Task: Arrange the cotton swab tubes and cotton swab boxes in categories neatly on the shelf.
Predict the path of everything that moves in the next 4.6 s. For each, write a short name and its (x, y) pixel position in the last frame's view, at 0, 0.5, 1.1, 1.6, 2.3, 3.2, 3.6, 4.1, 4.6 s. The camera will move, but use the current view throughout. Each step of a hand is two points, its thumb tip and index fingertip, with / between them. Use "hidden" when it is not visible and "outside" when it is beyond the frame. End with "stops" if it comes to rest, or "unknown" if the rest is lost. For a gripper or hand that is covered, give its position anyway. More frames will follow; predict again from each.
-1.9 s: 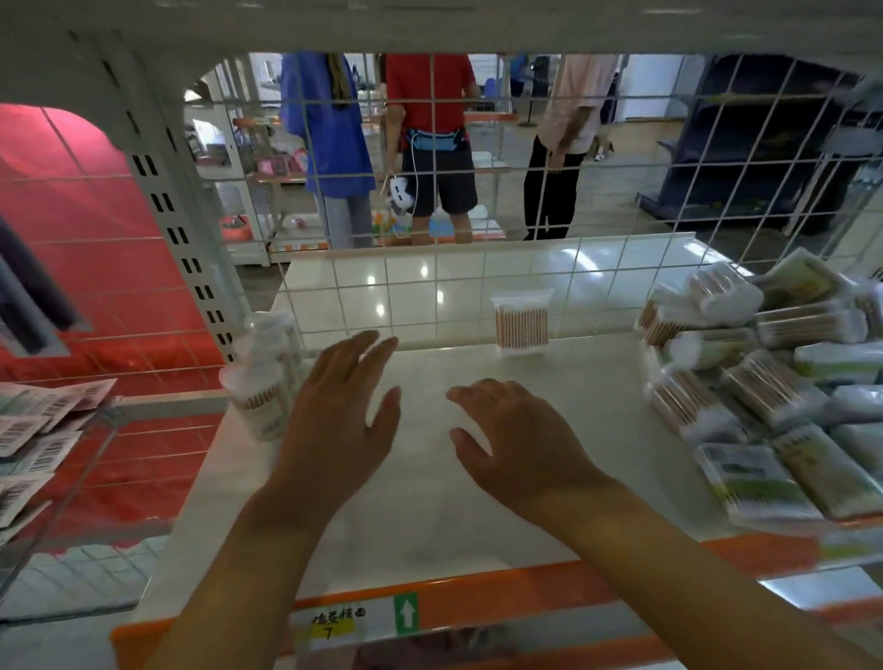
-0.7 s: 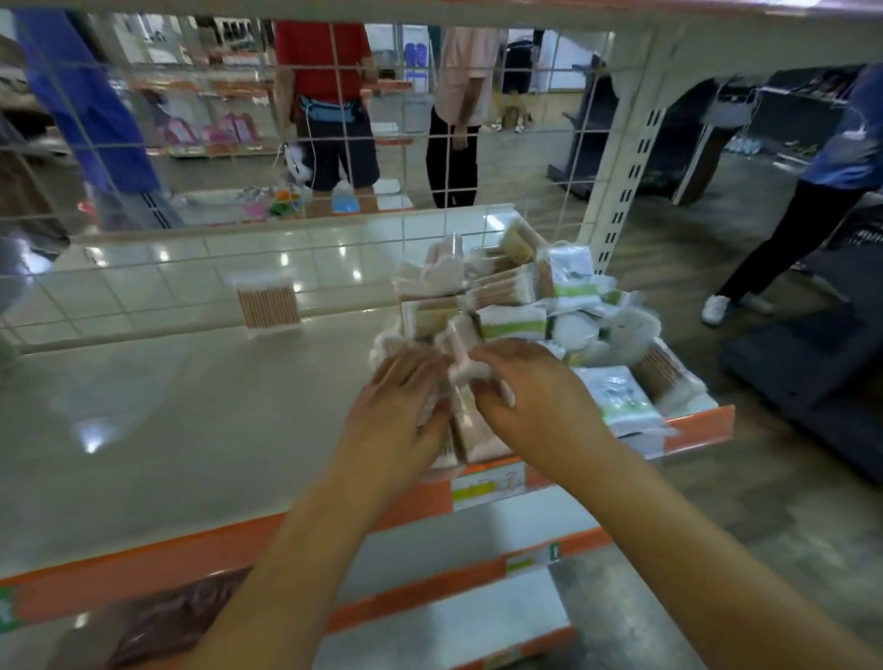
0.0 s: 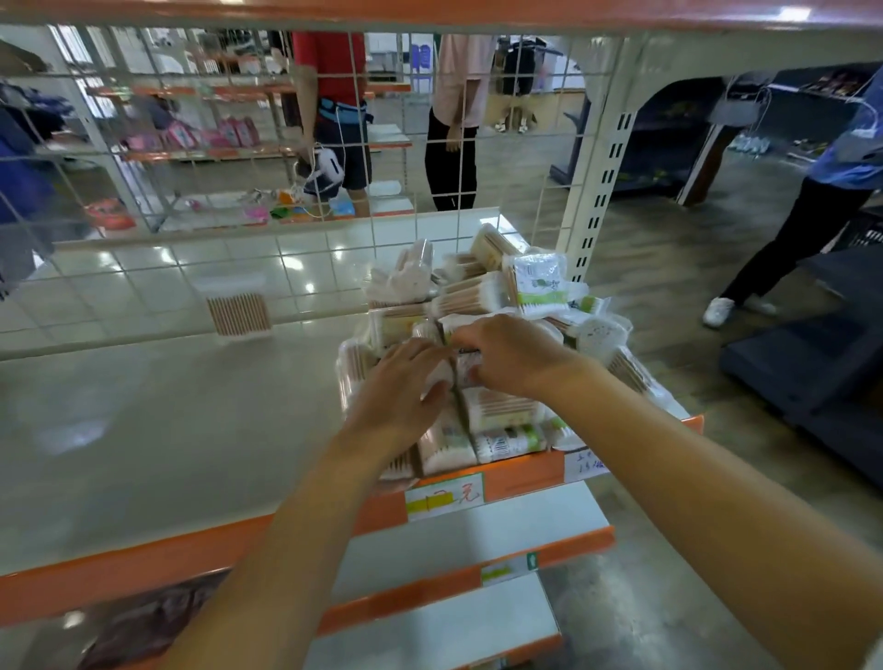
flat cotton swab pack with green label: (472, 365) (469, 365) (474, 360) (478, 341) (471, 321) (436, 347) (441, 344) (388, 373) (295, 375)
left hand: (442, 379)/(449, 345) (430, 381)/(435, 345) (446, 381)/(447, 348) (447, 365)/(442, 333) (455, 345)/(455, 334) (460, 381)/(427, 372) (475, 404)/(451, 386) (357, 381)/(334, 341) (268, 378)/(261, 358)
right hand: (472, 363)/(449, 344) (474, 358)/(458, 352) (479, 344)/(465, 348) (485, 292)/(464, 274) (495, 343)/(521, 351) (453, 355)/(448, 337) (426, 376)/(440, 345) (413, 369)/(403, 327) (333, 353)/(328, 311)

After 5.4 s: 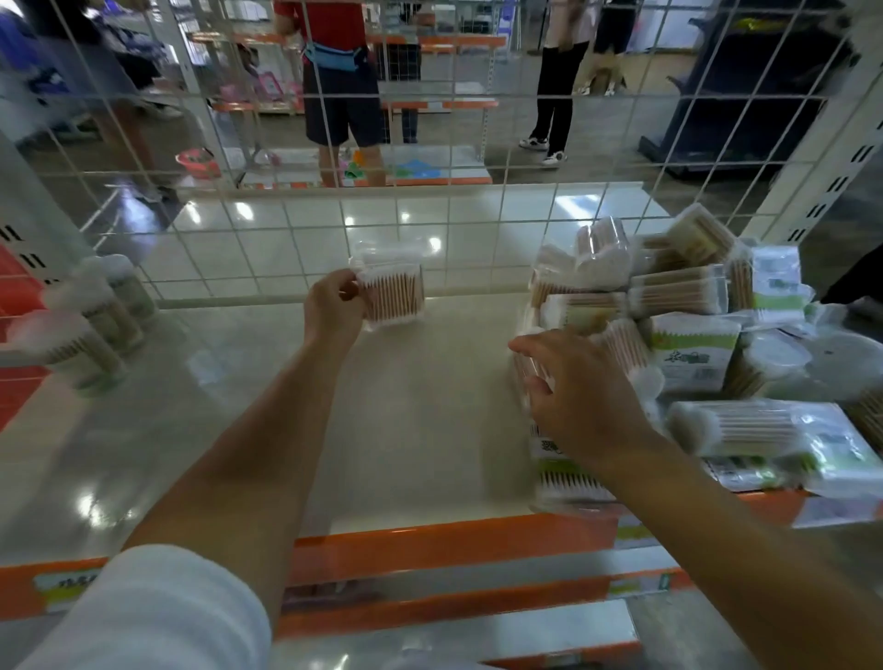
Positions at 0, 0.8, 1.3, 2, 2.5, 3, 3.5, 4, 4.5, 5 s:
round cotton swab tube with yellow label: (738, 428) (738, 428) (738, 428) (738, 428) (752, 432) (742, 410) (767, 399) (739, 408) (697, 410) (678, 422)
left hand: (365, 298)/(372, 278) (372, 284)/(359, 266) (545, 364)/(539, 325) (759, 424)/(726, 407) (787, 455)/(773, 377) (762, 436)/(754, 358) (833, 419)/(773, 366) (798, 434)/(714, 332) (752, 439)/(721, 351) (728, 445)/(698, 353)
right hand: (536, 376)/(510, 339) (513, 369)/(494, 337) (565, 370)/(551, 319) (772, 416)/(739, 377) (865, 452)/(814, 398) (867, 451)/(827, 403) (782, 468)/(848, 355) (737, 477)/(794, 354) (679, 478)/(747, 353) (664, 498)/(731, 370)

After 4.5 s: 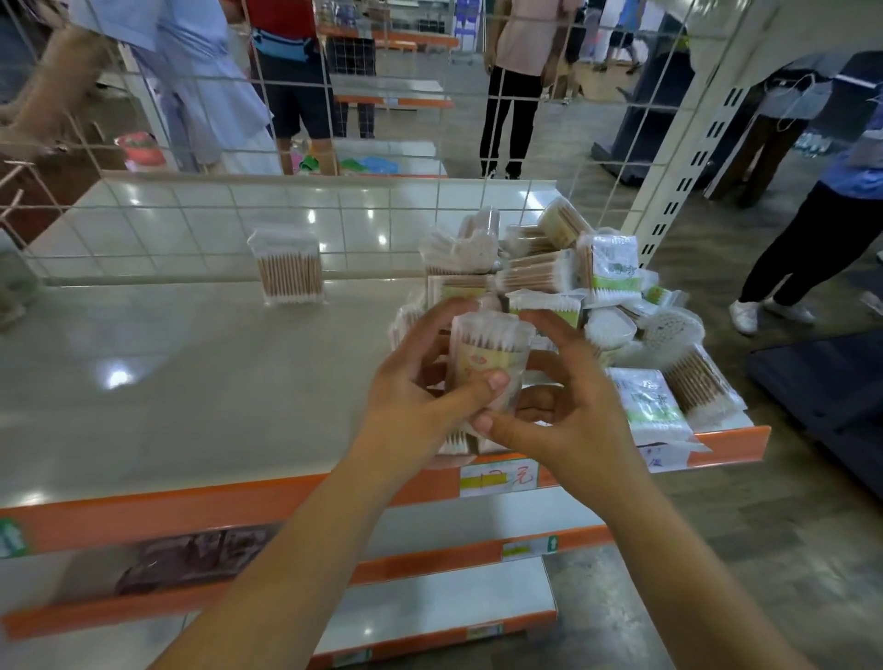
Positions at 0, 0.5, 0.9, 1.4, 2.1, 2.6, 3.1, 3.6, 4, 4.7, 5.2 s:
round cotton swab tube with yellow label: (487, 362) (464, 368) (411, 348) (246, 317) (48, 371) outside outside outside outside outside outside
left hand: (510, 380)/(489, 307) (487, 384)/(460, 306) (422, 371)/(392, 263) (234, 333)/(175, 230) outside outside outside outside outside (47, 346)/(74, 324) (284, 366)/(312, 336)
right hand: (472, 419)/(517, 311) (446, 433)/(491, 322) (390, 417)/(434, 292) (204, 376)/(240, 244) outside/(16, 329) outside outside outside outside (129, 355)/(105, 312) (349, 349)/(331, 313)

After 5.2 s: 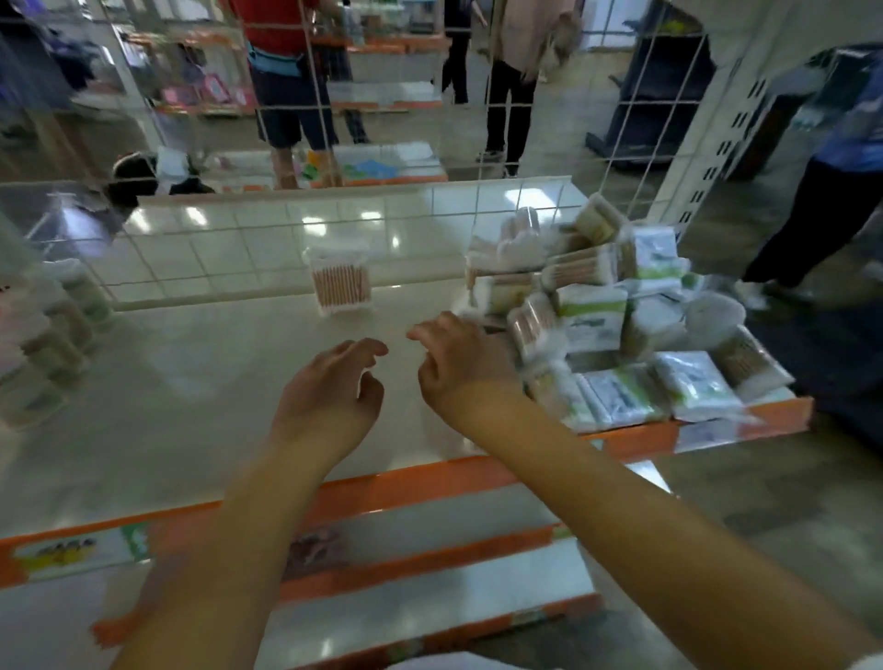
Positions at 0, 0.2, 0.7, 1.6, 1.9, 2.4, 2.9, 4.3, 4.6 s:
flat cotton swab pack with green label: (697, 385) (697, 385) (697, 385) (659, 382) (664, 384) (664, 366) (623, 359) (590, 335) (615, 339)
left hand: (367, 370)/(386, 341) (445, 380)/(456, 357) (619, 381)/(614, 365) (673, 401)/(679, 395) (663, 389)/(670, 381) (704, 384)/(681, 346) (643, 382)/(628, 343) (581, 336)/(578, 322) (639, 343)/(624, 330)
right hand: (425, 350)/(401, 319) (496, 359)/(475, 327) (648, 363)/(623, 346) (651, 396)/(641, 342) (657, 393)/(645, 343) (660, 345)/(661, 312) (664, 324)/(667, 307) (666, 347)/(679, 318) (646, 332)/(627, 342)

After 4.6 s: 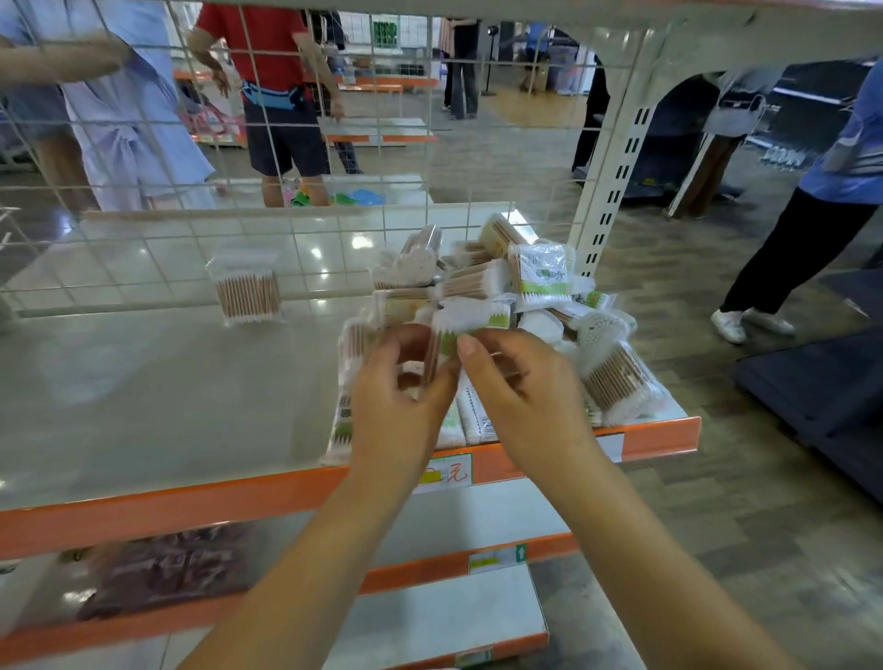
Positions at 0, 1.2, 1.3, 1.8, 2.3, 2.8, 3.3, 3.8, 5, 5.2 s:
flat cotton swab pack with green label: (448, 345) (327, 361) (281, 337) (234, 305) (251, 304) (252, 304) (247, 297) stops
left hand: (461, 349)/(443, 335) (295, 365)/(285, 339) (254, 344)/(247, 318) (213, 315)/(210, 302) (229, 302)/(224, 290) (225, 299)/(213, 294) (273, 299)/(275, 286) (408, 336)/(415, 316) (439, 318)/(441, 297) (442, 326)/(443, 304)
right hand: (458, 337)/(446, 347) (354, 348)/(354, 334) (358, 331)/(353, 322) (344, 345)/(341, 323) (360, 357)/(359, 352) (369, 359)/(366, 346) (425, 379)/(420, 367) (505, 349)/(498, 330) (479, 319)/(490, 300) (497, 302)/(506, 282)

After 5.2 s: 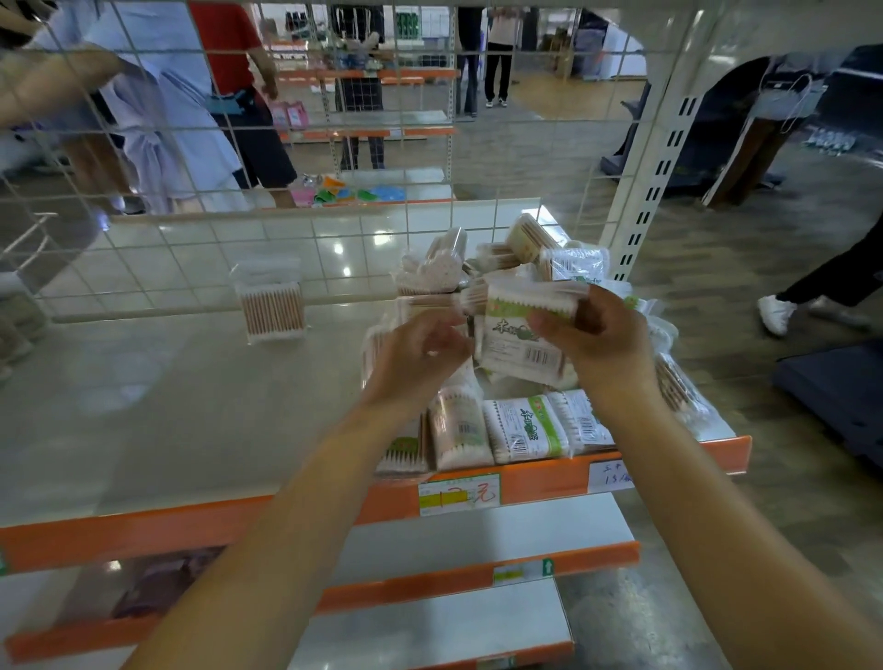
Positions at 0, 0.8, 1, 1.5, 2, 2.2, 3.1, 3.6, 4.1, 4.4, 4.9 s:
flat cotton swab pack with green label: (527, 332) (488, 360) (481, 358) (433, 334) (428, 338) (397, 356) (263, 318) stops
left hand: (470, 339)/(471, 316) (467, 380)/(474, 361) (467, 378)/(465, 357) (446, 361)/(433, 339) (413, 367)/(395, 334) (394, 359)/(363, 319) (254, 317)/(241, 305) (250, 315)/(250, 309) (256, 313)/(246, 302) (252, 296)/(223, 276) (375, 311)/(375, 282)
right hand: (530, 315)/(540, 294) (504, 335)/(496, 316) (488, 327)/(519, 301) (415, 357)/(435, 316) (439, 352)/(451, 307) (423, 363)/(434, 307) (345, 359)/(328, 325) (336, 379)/(323, 353) (345, 374)/(334, 349) (340, 358)/(334, 327) (402, 340)/(395, 306)

